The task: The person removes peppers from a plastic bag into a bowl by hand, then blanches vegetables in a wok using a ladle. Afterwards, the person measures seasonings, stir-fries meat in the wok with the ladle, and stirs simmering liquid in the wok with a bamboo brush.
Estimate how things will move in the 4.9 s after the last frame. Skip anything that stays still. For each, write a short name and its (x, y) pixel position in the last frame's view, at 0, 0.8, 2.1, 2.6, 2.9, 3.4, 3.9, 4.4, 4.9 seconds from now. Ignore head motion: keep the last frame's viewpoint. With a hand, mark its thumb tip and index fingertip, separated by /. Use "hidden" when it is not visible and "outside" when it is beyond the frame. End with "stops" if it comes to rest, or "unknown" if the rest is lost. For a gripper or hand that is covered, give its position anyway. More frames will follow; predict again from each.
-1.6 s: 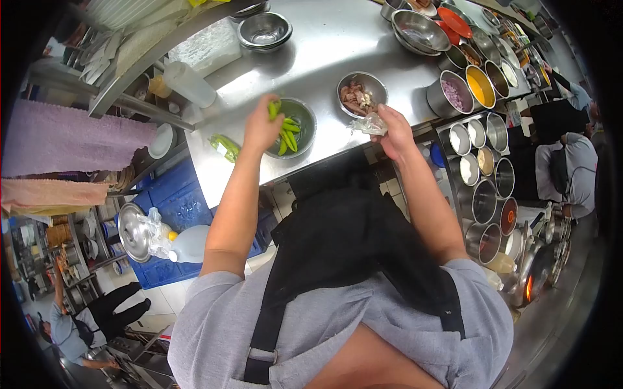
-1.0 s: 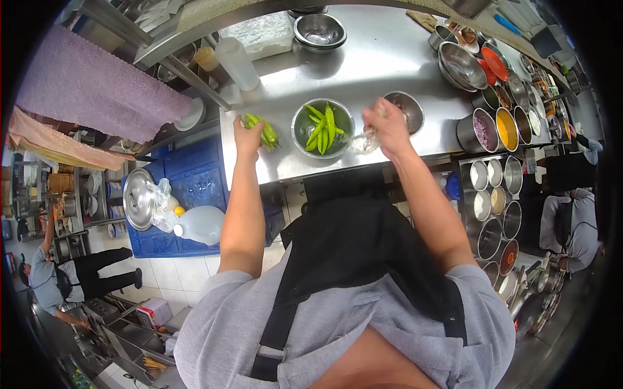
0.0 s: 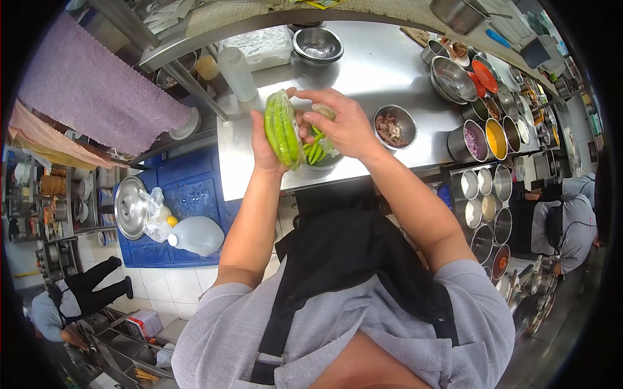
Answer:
clear plastic bag of green peppers: (282, 129) (291, 151) (314, 177) (322, 164) (329, 172) (326, 177) (337, 174) (331, 156) (309, 149)
crumpled clear plastic wrap: (327, 136) hidden hidden hidden (344, 172) (352, 183) (354, 169) (356, 155) (338, 154)
left hand: (245, 112)/(291, 91) (292, 125)/(299, 118) (334, 163)/(334, 160) (308, 130)/(327, 134) (323, 132)/(334, 140) (329, 138)/(335, 147) (349, 139)/(343, 141) (349, 137)/(338, 129) (310, 126)/(308, 121)
right hand: (309, 116)/(300, 95) (309, 124)/(314, 115) (351, 100)/(356, 102) (339, 140)/(334, 130) (335, 146)/(332, 139) (339, 151)/(337, 156) (344, 151)/(348, 149) (342, 136)/(349, 133) (326, 135)/(325, 121)

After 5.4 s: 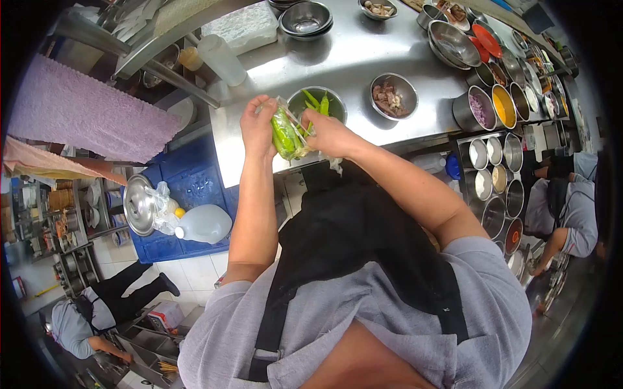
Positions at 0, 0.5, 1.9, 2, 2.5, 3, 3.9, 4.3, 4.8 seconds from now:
clear plastic bag of green peppers: (287, 132) (281, 114) (273, 144) (265, 152) (275, 146) (246, 131) (238, 116) (251, 112) (246, 120)
crumpled clear plastic wrap: (333, 161) (326, 154) hidden hidden hidden hidden hidden hidden (336, 128)
left hand: (271, 100)/(270, 99) (268, 107)/(270, 103) (275, 141)/(277, 128) (253, 151)/(270, 135) (269, 138)/(273, 120) (224, 115)/(234, 101) (228, 112)/(220, 105) (246, 99)/(228, 108) (228, 105)/(224, 107)
right hand: (309, 136)/(308, 125) (306, 118)/(305, 127) (277, 93)/(280, 88) (278, 99)/(280, 93) (278, 114)/(279, 109) (298, 122)/(288, 107) (285, 117)/(287, 103) (278, 140)/(279, 140) (319, 105)/(321, 106)

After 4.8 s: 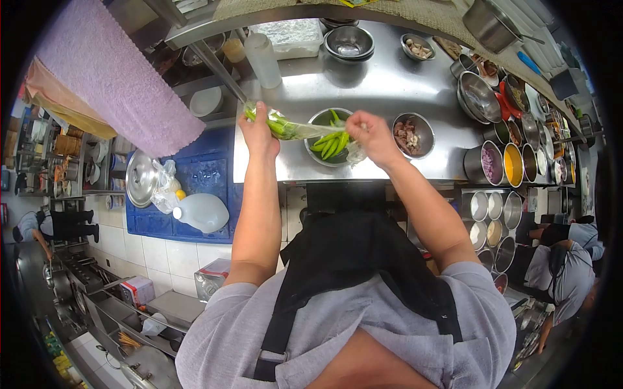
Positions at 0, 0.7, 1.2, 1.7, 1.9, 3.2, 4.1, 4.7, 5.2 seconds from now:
clear plastic bag of green peppers: (275, 124) (287, 112) (299, 118) (299, 121) (296, 126) (261, 124) (279, 124) (283, 128) (285, 131)
crumpled clear plastic wrap: (356, 152) hidden hidden hidden (349, 129) hidden (314, 164) (321, 170) (318, 170)
long green peppers: hidden hidden hidden hidden hidden hidden (287, 133) (295, 136) (297, 144)
left hand: (262, 104)/(256, 105) (293, 95)/(277, 84) (306, 105)/(290, 91) (307, 111)/(304, 94) (283, 105)/(285, 100) (240, 109)/(240, 100) (273, 110)/(269, 95) (268, 107)/(269, 100) (274, 108)/(274, 104)
right hand: (346, 127)/(347, 128) (311, 135)/(313, 128) (317, 114)/(322, 117) (317, 108)/(321, 108) (327, 110)/(325, 109) (341, 142)/(354, 144) (294, 138)/(301, 143) (303, 142)/(309, 147) (296, 141)/(304, 145)

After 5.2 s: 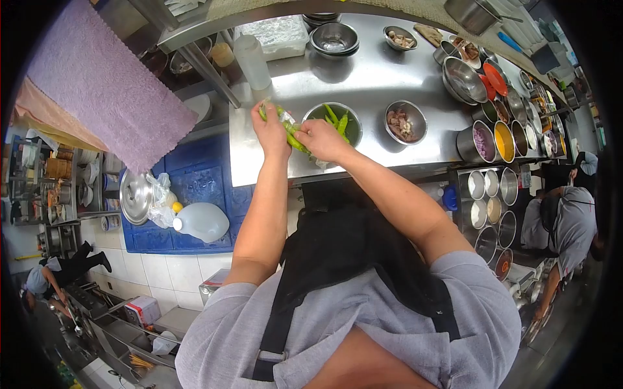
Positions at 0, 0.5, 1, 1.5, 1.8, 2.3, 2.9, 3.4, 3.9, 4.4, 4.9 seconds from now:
clear plastic bag of green peppers: (284, 126) (276, 135) (288, 131) (268, 136) (263, 148) (254, 143) (254, 143) (254, 143) (254, 143) hidden hidden
crumpled clear plastic wrap: (320, 162) (350, 165) hidden hidden hidden (367, 172) (371, 218) (315, 221) (376, 227) hidden hidden
left hand: (271, 105)/(270, 102) (260, 114)/(257, 113) (275, 114)/(266, 111) (261, 116)/(250, 105) (257, 133)/(244, 121) (370, 170)/(374, 153) (374, 211)/(373, 209) (317, 218)/(313, 216) (372, 223)/(379, 217) (353, 197)/(357, 188) (384, 250)/(392, 246)
right hand: (296, 136)/(304, 139) (323, 145)/(329, 148) (294, 153)/(309, 139) (338, 140)/(349, 132) (365, 144)/(370, 136) (374, 166)/(376, 152) (416, 235)/(416, 227) (412, 280)/(410, 280) (408, 263)/(405, 263) (376, 287)/(376, 284) (381, 358)/(392, 353)

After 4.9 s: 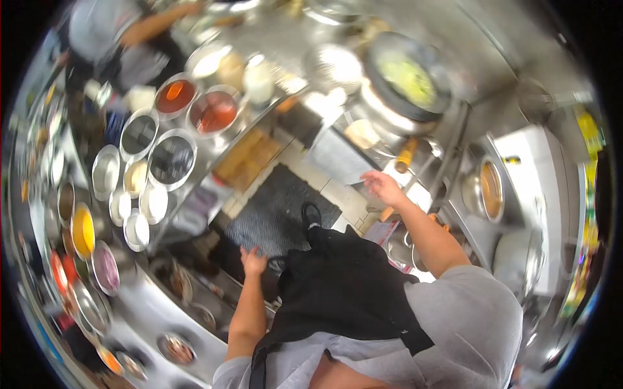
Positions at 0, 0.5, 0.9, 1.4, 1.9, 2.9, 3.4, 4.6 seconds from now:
steel ladle with wooden handle: (421, 175) (434, 161) (436, 159) (438, 101) (447, 74) (434, 99) (438, 78) (449, 88)
folded white cloth: hidden (334, 103) (335, 99) (341, 94) (289, 22) (364, 88) (365, 95) (387, 88)
left hand: (267, 256)/(256, 246) (284, 171)/(276, 157) (337, 104)/(329, 83) (342, 97)/(343, 85) (295, 13)/(293, 14) (370, 72)/(372, 81) (371, 80)/(375, 91) (398, 82)/(395, 86)
right hand: (374, 188)/(361, 179) (417, 174)/(428, 162) (417, 175)/(435, 162) (445, 133)/(443, 112) (444, 85)/(449, 78) (440, 126)/(440, 109) (442, 106)/(440, 88) (447, 106)/(451, 93)

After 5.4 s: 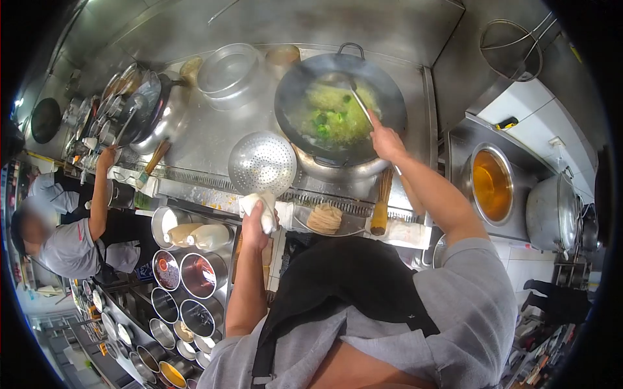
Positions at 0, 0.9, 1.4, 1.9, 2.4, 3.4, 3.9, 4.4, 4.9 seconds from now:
steel ladle with wooden handle: (363, 107) (391, 137) (408, 158) (412, 142) (425, 151) (380, 125) (261, 63) (446, 115) (505, 216)
folded white cloth: (259, 209) (273, 200) (319, 164) (331, 189) (314, 229) (293, 243) (295, 226) (305, 186) (320, 164)
large black wok: (340, 109) (340, 109) (343, 109) (345, 122) (338, 161) (307, 168) (282, 128) (324, 121) (347, 112)
broccoli florets: (334, 119) (337, 110) (342, 104) (338, 116) (315, 155) (279, 166) (259, 169) stops
left hand: (258, 201)/(266, 201) (270, 188)/(280, 190) (321, 146)/(325, 152) (338, 181)/(336, 178) (320, 223)/(319, 218) (296, 233)/(303, 240) (298, 216)/(312, 224) (310, 178)/(308, 179) (326, 155)/(325, 158)
right hand: (374, 135)/(374, 110) (402, 173)/(403, 145) (414, 198)/(420, 171) (424, 182)/(426, 154) (445, 191)/(443, 162) (434, 150)/(400, 122) (358, 25)/(275, 44) (464, 152)/(459, 120) (494, 233)/(507, 223)

